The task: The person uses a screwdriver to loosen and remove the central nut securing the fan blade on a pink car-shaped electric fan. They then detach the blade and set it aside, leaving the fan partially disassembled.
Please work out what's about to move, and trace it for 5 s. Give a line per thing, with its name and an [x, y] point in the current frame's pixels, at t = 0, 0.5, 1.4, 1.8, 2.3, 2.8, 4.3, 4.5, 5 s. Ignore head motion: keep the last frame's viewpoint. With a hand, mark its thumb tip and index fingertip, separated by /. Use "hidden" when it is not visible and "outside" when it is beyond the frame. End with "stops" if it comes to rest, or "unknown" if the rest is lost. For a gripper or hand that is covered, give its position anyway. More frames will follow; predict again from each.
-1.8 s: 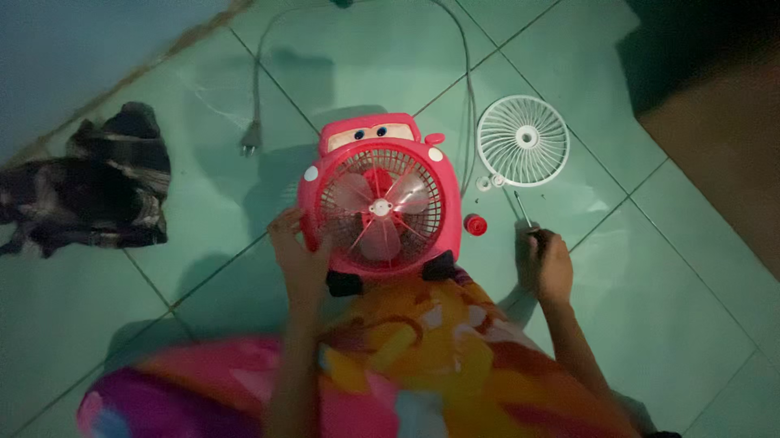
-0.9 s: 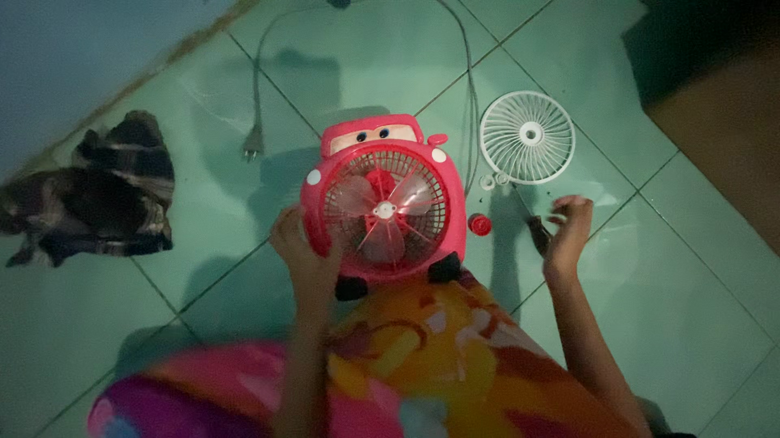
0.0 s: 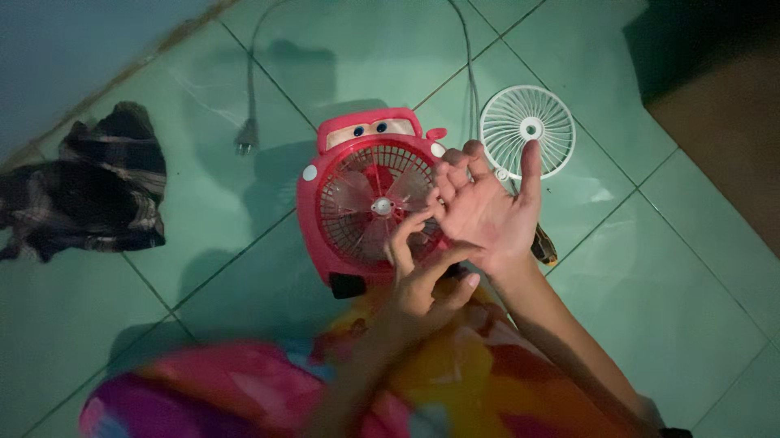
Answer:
black and orange screwdriver: [541, 241] [541, 241] [541, 241] [541, 241] hidden hidden [524, 222] stops
left hand: [476, 279]/[474, 251] [485, 274]/[480, 238] [488, 271]/[453, 236] [478, 266]/[439, 241] [412, 240]/[399, 223] [320, 222]/[288, 199] [317, 225]/[291, 205] [316, 225]/[291, 203] [310, 227]/[291, 205]
right hand: [537, 146]/[480, 157] [529, 155]/[469, 168] [574, 169]/[492, 141] [531, 187]/[452, 167] [505, 179]/[488, 198] [508, 193]/[505, 201] [516, 229]/[521, 216] [520, 231]/[524, 227] [535, 196]/[531, 197]

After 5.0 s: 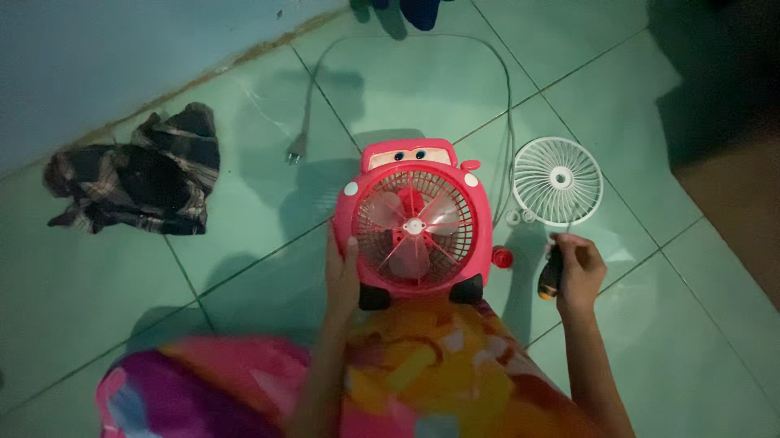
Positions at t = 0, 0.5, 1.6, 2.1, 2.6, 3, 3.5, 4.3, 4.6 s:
black and orange screwdriver: [553, 263] [538, 257] [479, 282] [473, 280] [490, 271] [467, 270] stops
left hand: [351, 237]/[335, 216] [354, 236]/[338, 218] [453, 255]/[454, 224] [439, 246]/[441, 231] [397, 232]/[404, 226] [384, 229]/[392, 224] [395, 245]/[402, 240] [396, 250]/[403, 244] [401, 252]/[407, 247]
right hand: [566, 238]/[562, 239] [548, 225]/[542, 230] [467, 236]/[454, 244] [471, 239]/[445, 236] [489, 242]/[469, 241] [471, 281]/[464, 267] [471, 281]/[465, 263] [469, 288]/[471, 277] [471, 288]/[467, 287]

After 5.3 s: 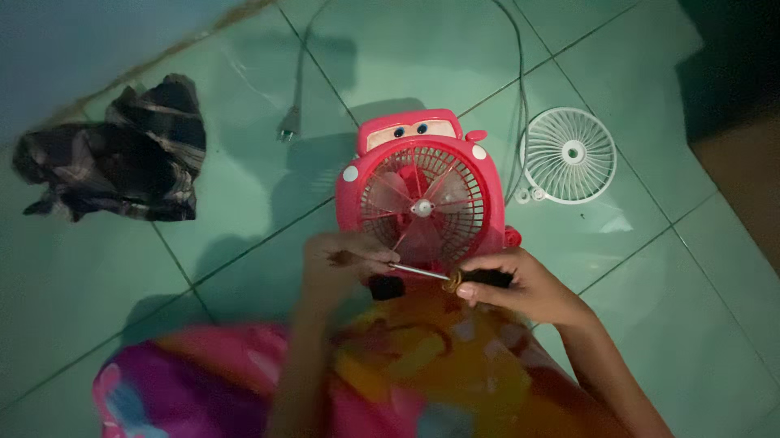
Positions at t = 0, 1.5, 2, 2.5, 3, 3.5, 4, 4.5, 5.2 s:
black and orange screwdriver: [457, 280] [418, 282] [409, 284] [413, 288] [424, 283] [421, 281] [422, 279] [453, 252] [529, 196]
left hand: [385, 266]/[384, 256] [341, 279]/[342, 272] [337, 284]/[330, 283] [353, 287]/[349, 281] [367, 289]/[371, 267] [354, 275]/[358, 264] [353, 273]/[359, 263] [355, 254]/[362, 243] [339, 246]/[337, 236]
right hand: [464, 291]/[455, 285] [425, 293]/[415, 288] [416, 298]/[410, 291] [420, 302]/[412, 293] [428, 295]/[422, 287] [425, 293]/[420, 287] [425, 293]/[421, 286] [476, 280]/[456, 240] [552, 183]/[551, 179]

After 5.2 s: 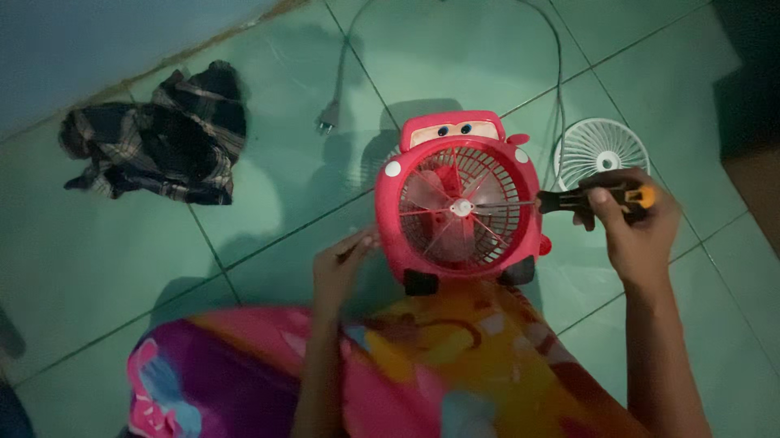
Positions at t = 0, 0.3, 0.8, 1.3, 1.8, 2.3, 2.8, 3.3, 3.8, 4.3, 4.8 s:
black and orange screwdriver: [568, 201] [530, 191] [506, 189] [500, 190] [492, 184] [482, 174] [489, 181] [493, 190] [477, 183] [473, 186] [495, 187]
left hand: [368, 240]/[365, 230] [363, 224]/[366, 202] [419, 223]/[374, 183] [410, 221]/[377, 184] [407, 218]/[385, 183] [408, 222]/[375, 191] [409, 224]/[370, 193] [410, 225]/[380, 187] [413, 223]/[380, 188] [413, 224]/[377, 185] [406, 226]/[375, 185]
right hand: [593, 188]/[591, 185] [530, 181]/[544, 173] [505, 182]/[520, 173] [490, 188]/[508, 177] [476, 192]/[480, 177] [496, 174]/[482, 148] [482, 184]/[487, 147] [481, 197]/[512, 170] [492, 173]/[472, 166] [493, 178]/[477, 157] [471, 184]/[507, 164]

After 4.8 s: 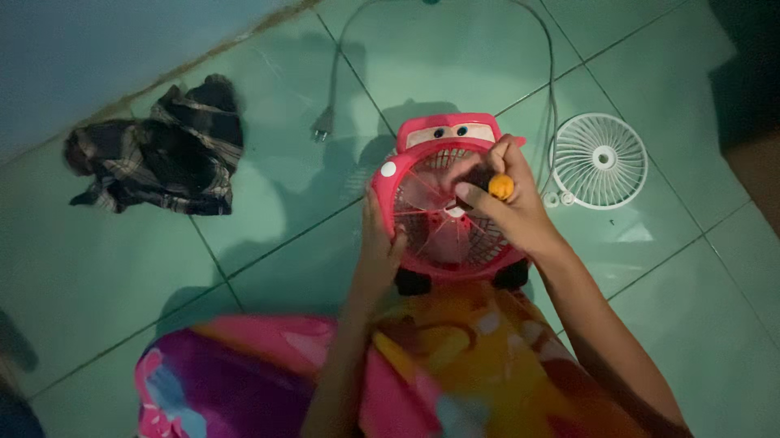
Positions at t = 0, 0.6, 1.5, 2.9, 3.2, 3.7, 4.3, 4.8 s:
black and orange screwdriver: [484, 190] [462, 185] [481, 188] [488, 184] [488, 185] [477, 172] [480, 172] [478, 185]
right hand: [459, 188]/[495, 167] [455, 196]/[467, 169] [458, 193]/[491, 164] [472, 172]/[489, 163] [475, 172]/[485, 165] [501, 156]/[477, 154] [496, 158]/[484, 147] [458, 188]/[493, 163]

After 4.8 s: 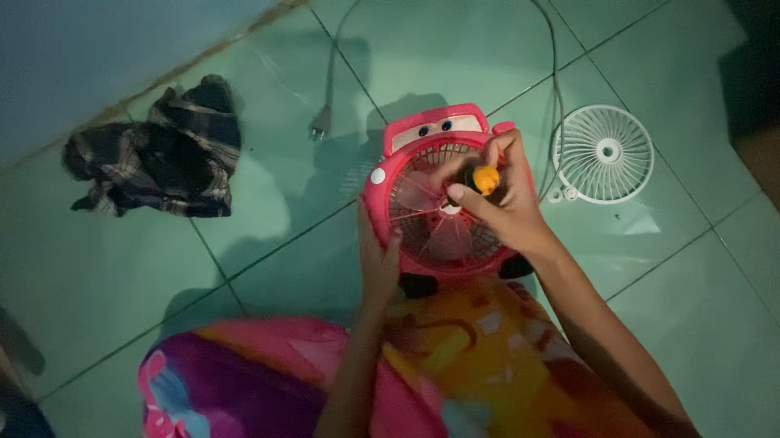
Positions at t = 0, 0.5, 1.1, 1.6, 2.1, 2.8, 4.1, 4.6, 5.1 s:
black and orange screwdriver: [473, 185] [465, 180] [467, 178] [473, 192] [465, 174] [474, 172] [458, 187] [493, 191] [472, 177]
left hand: [397, 228]/[359, 197] [396, 229]/[358, 202] [396, 229]/[358, 205] [399, 231]/[360, 204] [398, 231]/[361, 206] [398, 231]/[374, 204] [397, 234]/[390, 211] [404, 241]/[397, 228] [412, 235]/[365, 203]
right hand: [453, 189]/[488, 163] [486, 165]/[456, 158] [498, 163]/[462, 155] [447, 195]/[480, 169] [478, 160]/[453, 147] [507, 157]/[474, 147] [456, 195]/[449, 173] [463, 185]/[502, 169] [490, 167]/[465, 158]

